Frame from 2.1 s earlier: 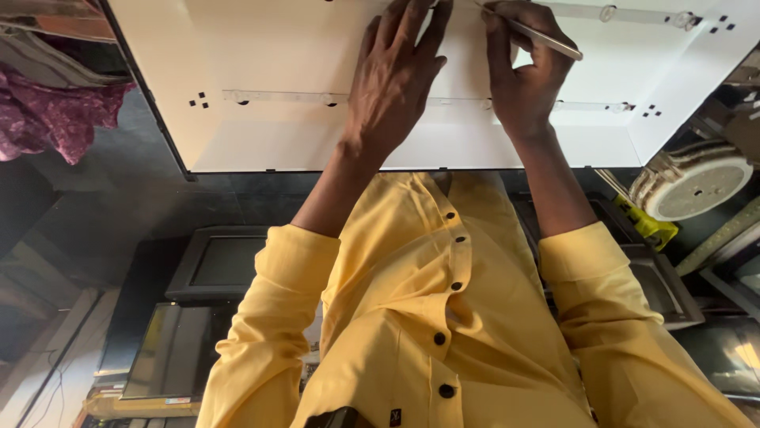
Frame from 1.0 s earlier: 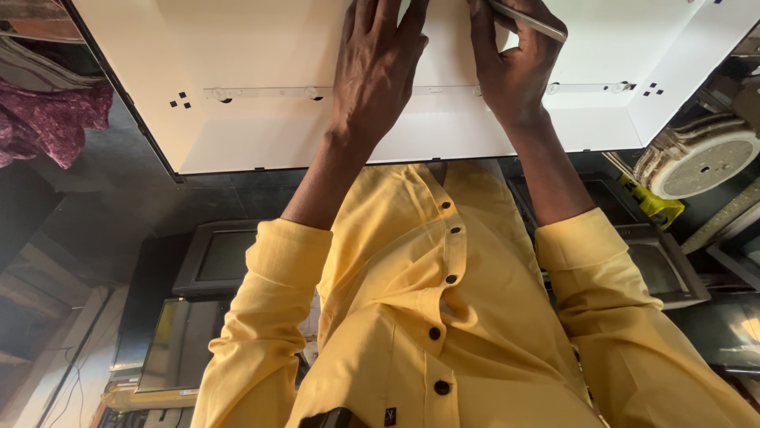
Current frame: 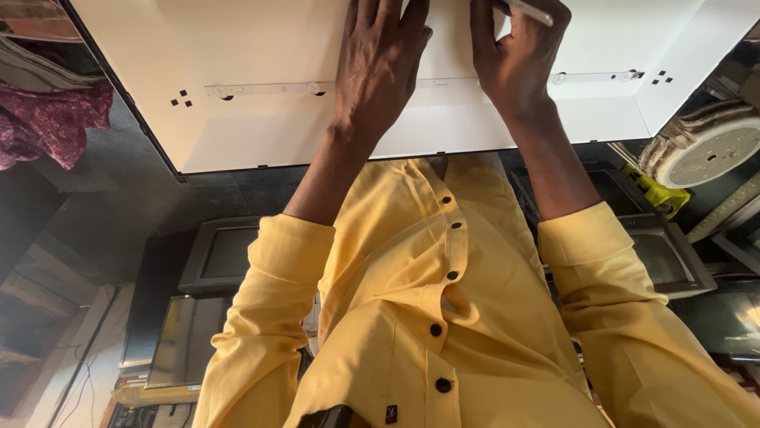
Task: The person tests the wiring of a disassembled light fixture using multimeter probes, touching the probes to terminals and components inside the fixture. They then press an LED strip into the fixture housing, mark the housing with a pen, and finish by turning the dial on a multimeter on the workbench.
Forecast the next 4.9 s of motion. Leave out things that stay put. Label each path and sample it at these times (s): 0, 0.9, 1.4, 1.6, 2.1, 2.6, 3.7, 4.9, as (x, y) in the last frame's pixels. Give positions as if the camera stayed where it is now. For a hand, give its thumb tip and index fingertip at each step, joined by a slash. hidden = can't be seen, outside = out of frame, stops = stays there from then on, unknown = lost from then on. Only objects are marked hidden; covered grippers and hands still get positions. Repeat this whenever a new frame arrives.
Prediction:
slim metal tweezers: (526, 8) (538, 2) (535, 2) (529, 12) (523, 16) (538, 12) (547, 6) outside
left hand: (424, 33)/outside (431, 31)/outside (435, 31)/outside (437, 31)/outside stops
right hand: outside outside outside outside (506, 7)/outside (502, 1)/outside outside outside

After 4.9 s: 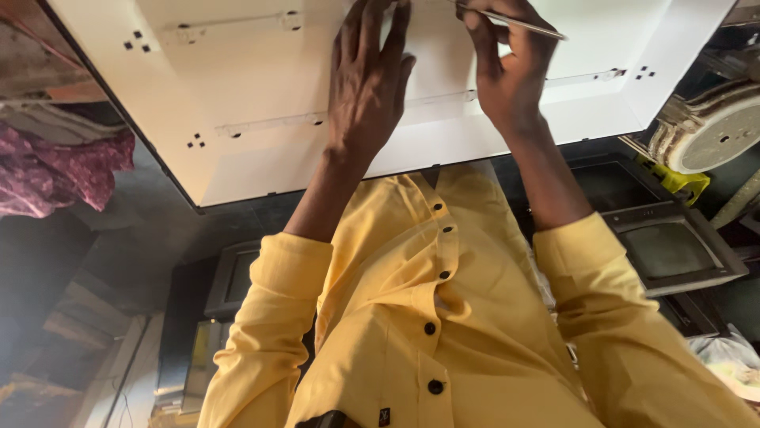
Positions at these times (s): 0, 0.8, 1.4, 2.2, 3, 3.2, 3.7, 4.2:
slim metal tweezers: (513, 21) outside outside hidden outside stops
left hand: (409, 61)/(402, 3) (409, 60)/(398, 16) (420, 53)/(404, 8) (547, 109)/(550, 79) (621, 214)/(613, 201) (622, 219)/(622, 198) (634, 193)/(620, 202) (620, 130)/(614, 142)
right hand: (474, 18)/(483, 4) (746, 66)/(747, 65) (733, 29)/(739, 17) outside outside (752, 83)/(758, 74) outside/(754, 65) outside

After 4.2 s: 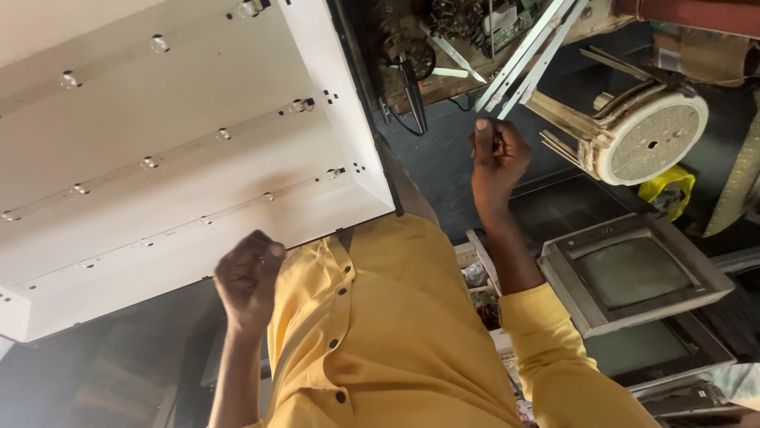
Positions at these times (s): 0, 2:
left hand: (280, 248)/(282, 258) outside
right hand: (481, 123)/(475, 134) outside

